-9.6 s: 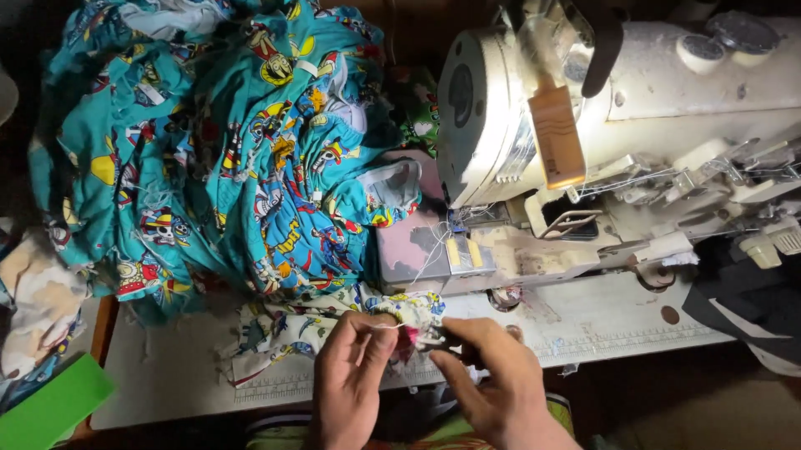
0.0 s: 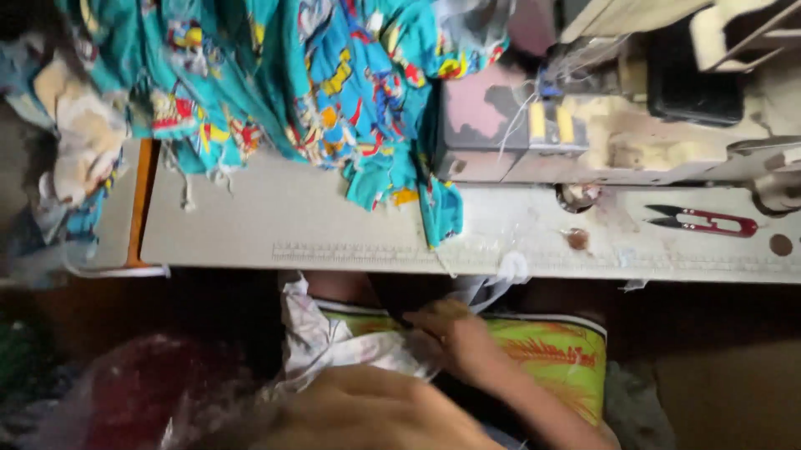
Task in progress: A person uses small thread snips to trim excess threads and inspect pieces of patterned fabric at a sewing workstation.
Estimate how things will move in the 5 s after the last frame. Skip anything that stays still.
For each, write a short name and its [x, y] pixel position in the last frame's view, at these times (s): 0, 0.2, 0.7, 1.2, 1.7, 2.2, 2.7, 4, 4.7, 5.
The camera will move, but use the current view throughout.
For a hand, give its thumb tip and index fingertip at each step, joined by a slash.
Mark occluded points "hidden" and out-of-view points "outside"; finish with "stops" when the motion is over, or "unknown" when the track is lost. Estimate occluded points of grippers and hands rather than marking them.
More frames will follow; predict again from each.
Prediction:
red thread snips: [703, 221] [703, 221] [703, 221] [703, 221] [703, 221] [662, 252] [557, 277] [698, 215] stops
small white patterned pants: [344, 350] [341, 339] [358, 334] [336, 216] [364, 223] [363, 223] [350, 225] [325, 216] [335, 225] [330, 222]
left hand: [717, 444]/[707, 413] [406, 345]/[411, 316] [305, 340]/[298, 325] [578, 180]/[562, 131] [545, 260]/[547, 242] [549, 238]/[548, 232] [549, 247]/[547, 243] [437, 310]/[413, 316] [459, 326]/[461, 318] [456, 344]/[461, 319]
right hand: [419, 340]/[414, 331] [418, 345]/[426, 343] [549, 371]/[543, 379] [511, 274]/[506, 248] [586, 256]/[571, 239] [673, 251]/[658, 229] [569, 258]/[544, 269] [500, 318]/[491, 331] [489, 363]/[496, 333] [493, 341]/[494, 319]

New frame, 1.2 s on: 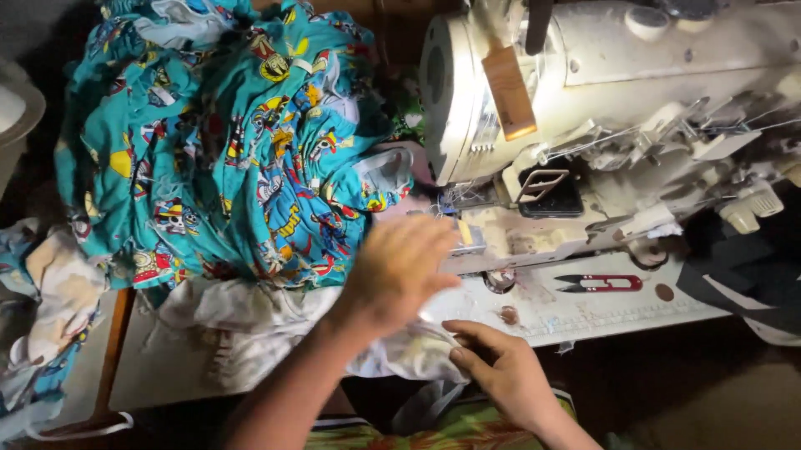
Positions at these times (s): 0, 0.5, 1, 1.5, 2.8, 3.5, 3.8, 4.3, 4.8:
red thread snips: [599, 284] [599, 284] [568, 311] [489, 348] [589, 275] stops
small white patterned pants: [294, 328] [317, 330] [311, 331] [301, 334] [283, 329] [289, 336] [286, 334] [278, 331] [361, 308]
left hand: [457, 274]/[446, 239] [469, 336]/[468, 320] [461, 317]/[462, 312] [462, 324]/[462, 322] [388, 398]/[368, 408] [403, 408]/[402, 399] [404, 425]/[402, 400] [396, 425]/[397, 405] [392, 219]/[392, 233]
right hand: [452, 352]/[445, 330] [505, 326]/[492, 313] [573, 309]/[561, 293] [492, 330]/[477, 343] [445, 395]/[443, 410] [439, 439]/[434, 407] [441, 417]/[434, 395] [447, 405]/[430, 395] [434, 292]/[439, 326]

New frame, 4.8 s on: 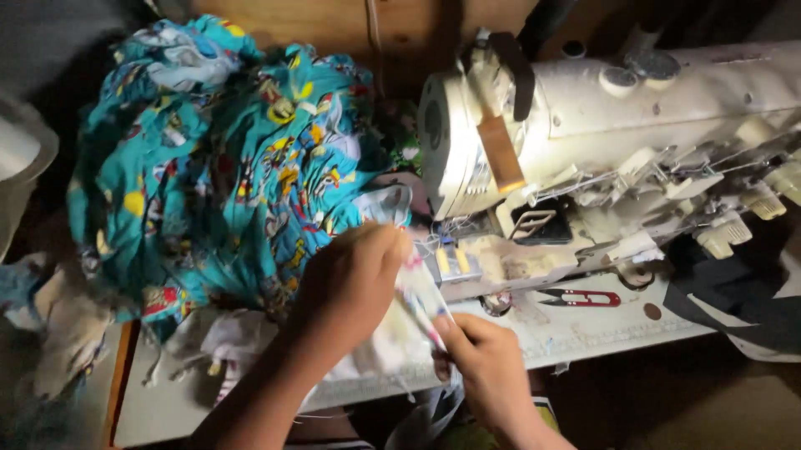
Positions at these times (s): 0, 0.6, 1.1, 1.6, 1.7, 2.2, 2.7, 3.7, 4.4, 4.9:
small white patterned pants: [369, 337] [405, 279] [408, 280] [386, 274] [370, 268] [356, 285] [341, 308] [401, 310] [293, 315] [320, 308]
left hand: [398, 254]/[399, 266] [426, 213]/[432, 183] [422, 209]/[424, 177] [424, 201]/[401, 197] [422, 202]/[416, 194] [418, 224]/[420, 230] [411, 215]/[396, 222] [437, 281]/[424, 269] [445, 297]/[437, 295] [444, 302]/[438, 311]
right hand: [438, 319]/[443, 352] [460, 298]/[449, 321] [456, 297]/[451, 323] [453, 263]/[438, 306] [453, 263]/[438, 306] [465, 270]/[454, 256] [456, 260]/[450, 258] [449, 350]/[450, 343] [445, 337]/[436, 326] [442, 323]/[438, 321]

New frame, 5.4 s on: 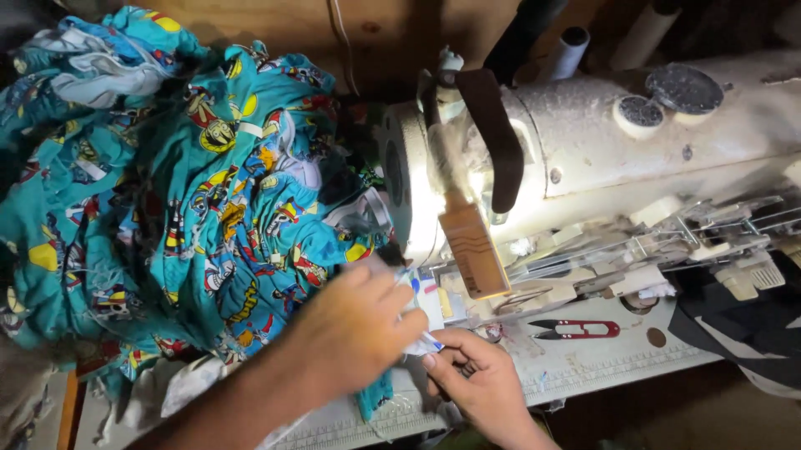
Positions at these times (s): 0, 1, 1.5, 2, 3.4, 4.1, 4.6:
red thread snips: [576, 330] [576, 330] [576, 330] [572, 329] [440, 325] [440, 379] [458, 391]
small white patterned pants: [275, 387] [337, 360] [241, 385] [299, 338] [260, 398] [272, 403] [289, 403]
left hand: [410, 320]/[399, 329] [351, 268]/[367, 258] [400, 251]/[396, 269] [311, 197]/[290, 199] [359, 383]/[355, 394] [382, 371]/[390, 377] [403, 396]/[413, 394]
right hand: [425, 357]/[420, 343] [656, 338]/[665, 391] outside [559, 361]/[552, 342] [408, 330]/[416, 350] [425, 388]/[438, 363] [434, 375]/[433, 362]

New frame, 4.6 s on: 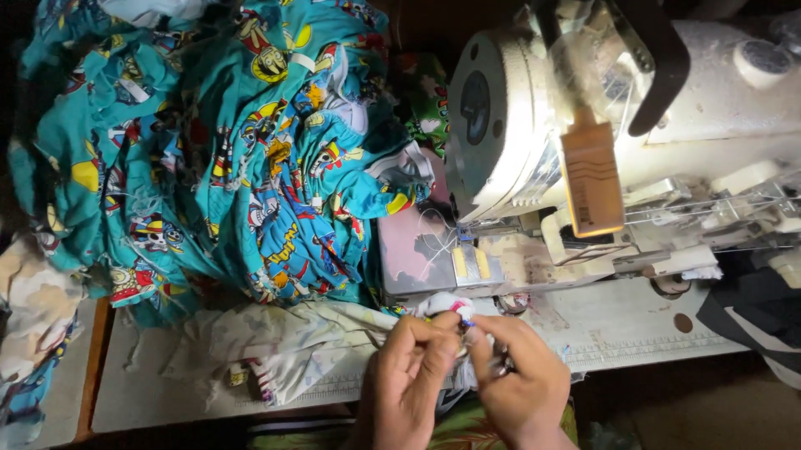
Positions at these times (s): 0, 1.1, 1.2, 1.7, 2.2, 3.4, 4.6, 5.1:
red thread snips: [493, 350] [483, 341] [478, 335] [545, 305] [558, 316] [575, 327] [497, 446] [475, 437]
small white patterned pants: [319, 347] [310, 343] [306, 343] [320, 335] [320, 335] [338, 322] [334, 356] [340, 360]
left hand: [448, 345]/[453, 346] [429, 317]/[442, 316] [435, 324]/[445, 319] [447, 410]/[433, 423] [277, 431]/[292, 404] [389, 449]/outside [438, 399]/[442, 397] [463, 406]/[460, 408]
right hand: [471, 332]/[470, 320] [465, 343]/[488, 325] [468, 337]/[483, 324] [548, 314]/[546, 302] [556, 318]/[559, 304] [460, 411]/[447, 374] [496, 430]/[458, 404] [476, 404]/[470, 440]

